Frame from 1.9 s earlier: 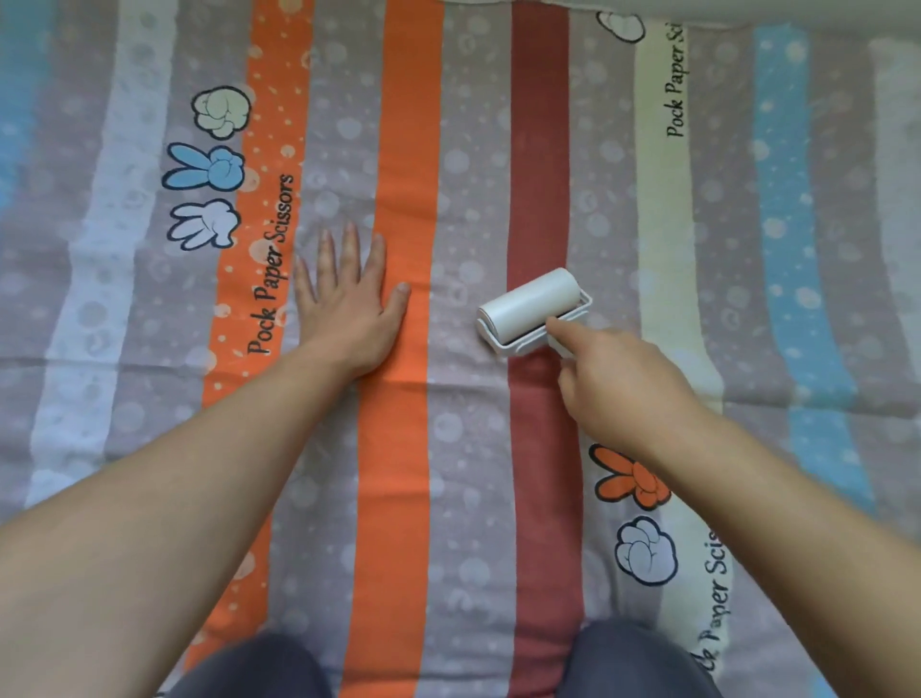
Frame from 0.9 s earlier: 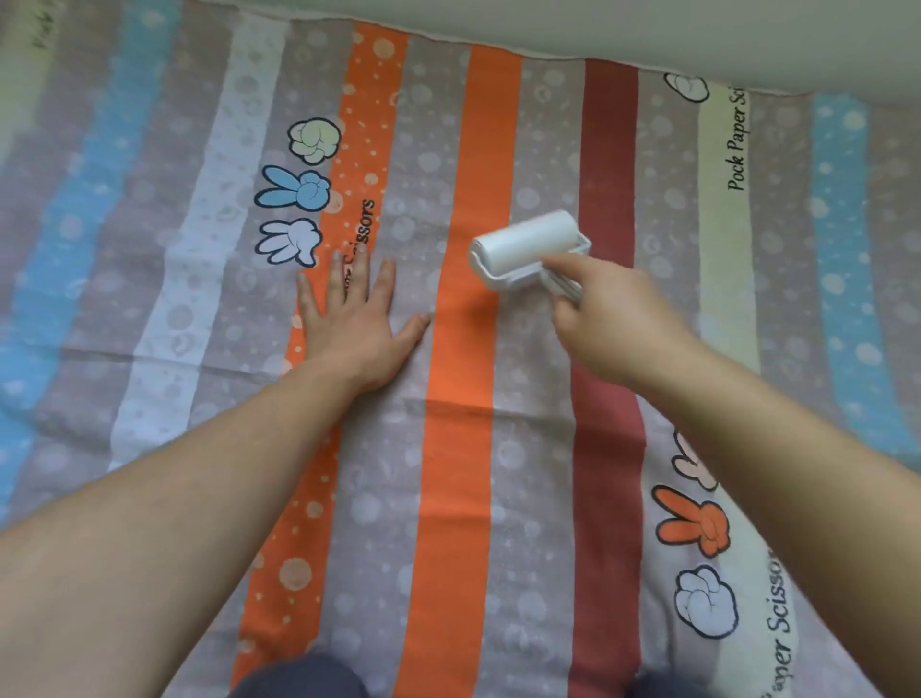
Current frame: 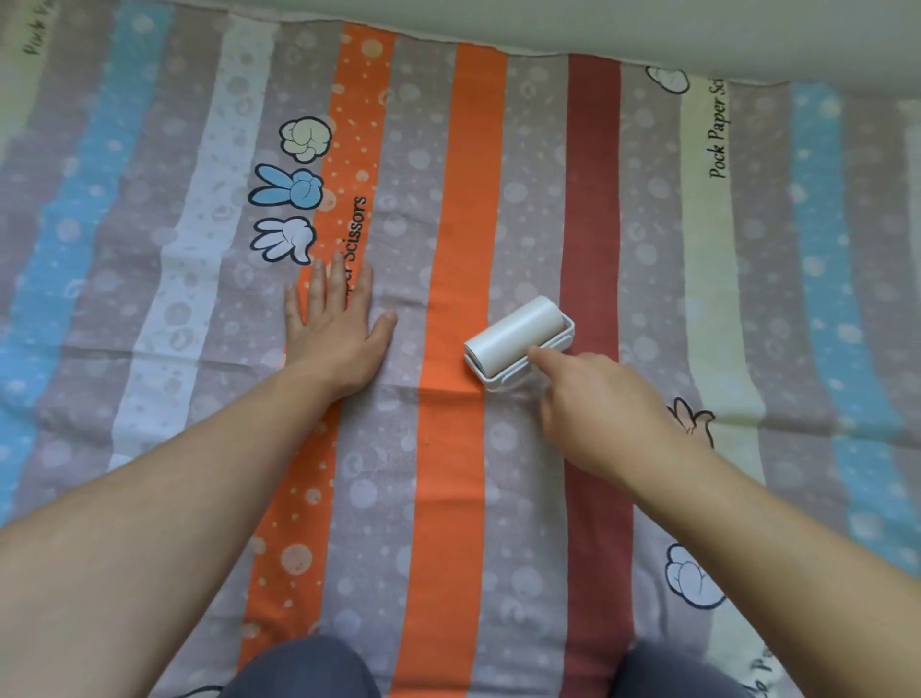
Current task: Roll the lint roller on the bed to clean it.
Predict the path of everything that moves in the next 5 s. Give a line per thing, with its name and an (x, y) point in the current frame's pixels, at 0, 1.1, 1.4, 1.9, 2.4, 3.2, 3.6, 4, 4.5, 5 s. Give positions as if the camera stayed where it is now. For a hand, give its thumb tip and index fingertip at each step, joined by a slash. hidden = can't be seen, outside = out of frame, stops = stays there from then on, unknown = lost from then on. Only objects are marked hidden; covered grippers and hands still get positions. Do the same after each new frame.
white lint roller: (518, 343) (362, 187) (358, 188) (414, 283) (467, 381) (325, 211) (307, 206) (347, 290) (375, 360) (205, 134)
left hand: (390, 309)/(362, 257) (322, 275)/(301, 228) (299, 263)/(290, 223) (306, 260)/(295, 223) (315, 301)/(292, 255) (263, 275)/(243, 220) (257, 265)/(241, 214) (262, 265)/(240, 215) (261, 263)/(237, 214) (194, 243)/(174, 196)
right hand: (556, 384)/(530, 354) (389, 234)/(375, 212) (381, 236)/(369, 199) (437, 329)/(424, 280) (501, 430)/(485, 401) (354, 258)/(340, 226) (324, 250)/(321, 231) (370, 334)/(364, 306) (412, 389)/(389, 361) (233, 181)/(229, 165)

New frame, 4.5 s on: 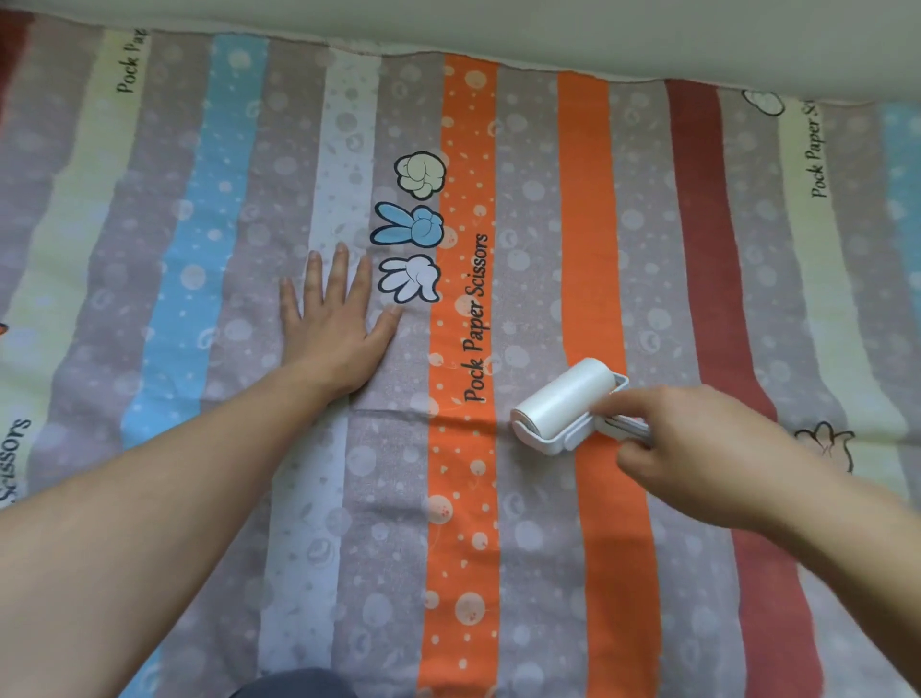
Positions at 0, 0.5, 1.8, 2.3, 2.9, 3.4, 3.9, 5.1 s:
white lint roller: (570, 406) (352, 178) (465, 393) (497, 381) (294, 177) (325, 260) (384, 376) (255, 267)
left hand: (395, 304)/(363, 253) (320, 285)/(291, 236) (336, 318)/(293, 267) (314, 347)/(282, 298) (241, 289)/(229, 245) (234, 282)/(221, 242) (240, 285)/(224, 244) (186, 284)/(167, 236)
right hand: (627, 437)/(580, 406) (384, 225)/(369, 207) (494, 430)/(481, 414) (539, 404)/(510, 381) (321, 228)/(313, 204) (347, 303)/(341, 286) (409, 415)/(404, 387) (277, 313)/(273, 290)

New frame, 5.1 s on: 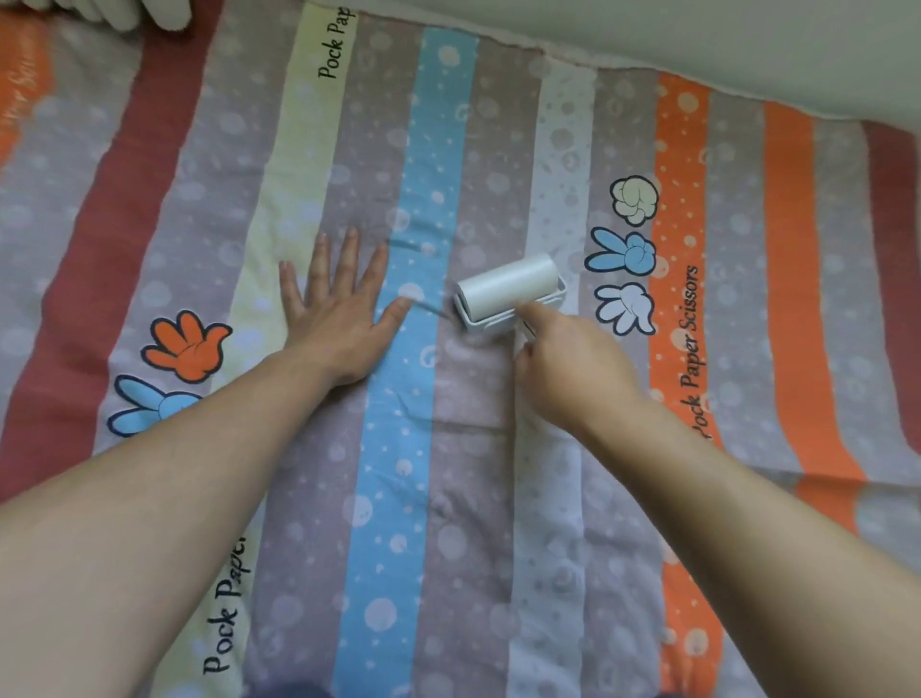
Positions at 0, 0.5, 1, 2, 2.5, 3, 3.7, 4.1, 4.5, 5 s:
white lint roller: (511, 292) (579, 411) (464, 231) (452, 287) (497, 397) (536, 456) (352, 183) (376, 322) (403, 422) (234, 162)
left hand: (406, 296)/(378, 241) (395, 310)/(365, 257) (356, 284)/(324, 228) (352, 283)/(318, 226) (346, 284)/(313, 229) (310, 342)/(291, 278) (255, 276)/(233, 214) (256, 277)/(232, 215) (237, 284)/(220, 222) (187, 277)/(165, 216)
right hand: (538, 343)/(520, 315) (620, 465)/(590, 425) (497, 281)/(476, 240) (470, 336)/(458, 288) (524, 448)/(511, 422) (582, 498)/(544, 453) (366, 235)/(364, 222) (390, 376)/(388, 346) (428, 480)/(415, 429) (261, 215)/(260, 186)

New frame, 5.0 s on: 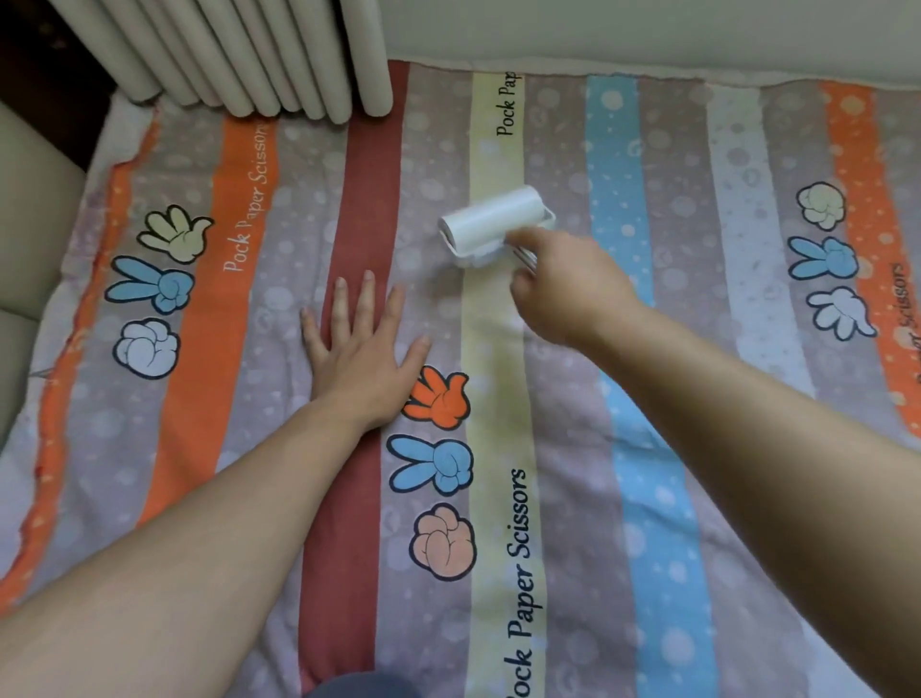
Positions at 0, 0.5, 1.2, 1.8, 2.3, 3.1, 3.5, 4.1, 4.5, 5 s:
white lint roller: (497, 224) (515, 304) (619, 426) (402, 230) (486, 376) (509, 341) (287, 227) (367, 369) (389, 416) (179, 234)
left hand: (424, 332)/(393, 279) (423, 331)/(394, 279) (374, 330)/(326, 278) (313, 315)/(265, 265) (312, 325)/(267, 279) (292, 367)/(243, 313) (264, 358)/(211, 305) (259, 357)/(213, 305) (209, 385)/(163, 329) (174, 398)/(112, 346)
right hand: (528, 269)/(509, 242) (536, 343)/(524, 322) (682, 462)/(631, 423) (430, 270)/(418, 251) (521, 422)/(499, 397) (555, 376)/(522, 345) (313, 271)/(300, 233) (402, 413)/(382, 384) (431, 456)/(399, 415) (210, 279)/(204, 252)

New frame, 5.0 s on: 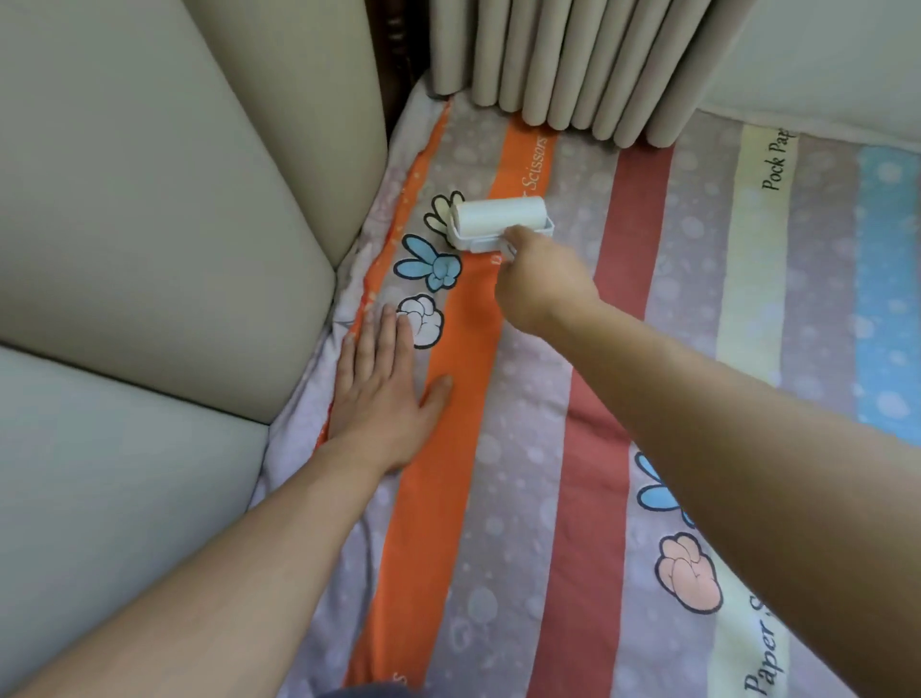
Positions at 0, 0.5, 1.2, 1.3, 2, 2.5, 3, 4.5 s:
white lint roller: (499, 223) (540, 351) (478, 243) (448, 208) (427, 381) (424, 366) (460, 480) (412, 549)
left hand: (444, 369)/(393, 308) (442, 368)/(391, 308) (389, 460)/(372, 393) (392, 483)/(373, 423) (370, 492)/(343, 422) (372, 498)/(353, 438) (366, 493)/(340, 428) (333, 584)/(304, 497)
right hand: (520, 270)/(504, 243) (563, 405)/(547, 377) (492, 284)/(484, 272) (449, 273)/(444, 277) (420, 430)/(427, 428) (436, 412)/(435, 384) (482, 548)/(463, 504) (442, 606)/(415, 554)

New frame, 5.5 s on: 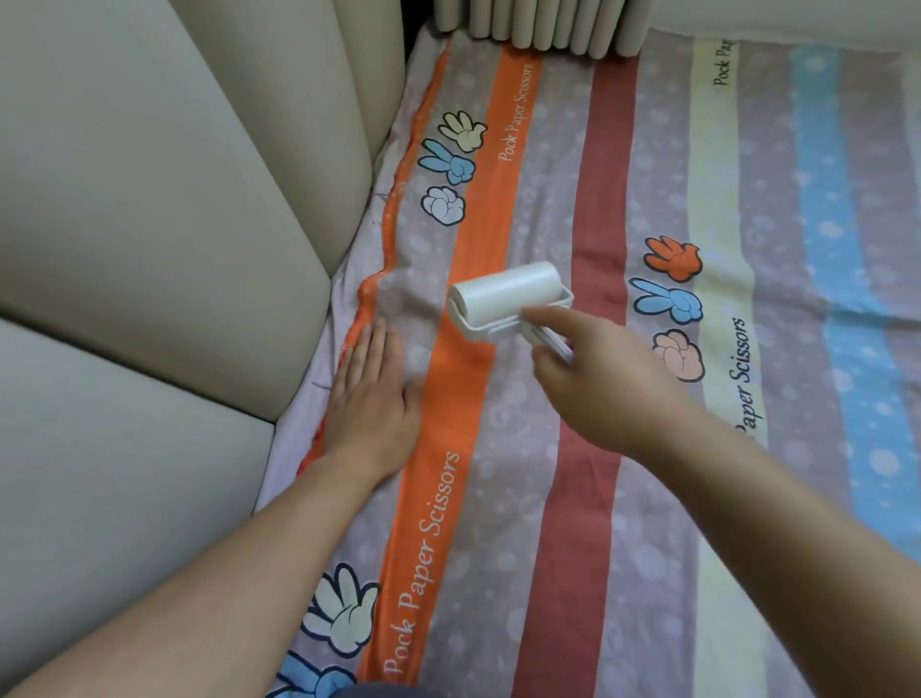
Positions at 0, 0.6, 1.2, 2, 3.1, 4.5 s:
white lint roller: (509, 299) (490, 391) (381, 341) (551, 362) (644, 447) (770, 477)
left hand: (410, 377)/(387, 327) (373, 376)/(367, 344) (373, 465)/(347, 408) (391, 451)/(365, 377) (478, 365)/(461, 311) (606, 417)/(555, 361)
right hand: (538, 342)/(511, 306) (516, 424)/(496, 400) (417, 382)/(396, 355) (603, 388)/(567, 367) (681, 493)/(650, 451) (815, 528)/(776, 502)

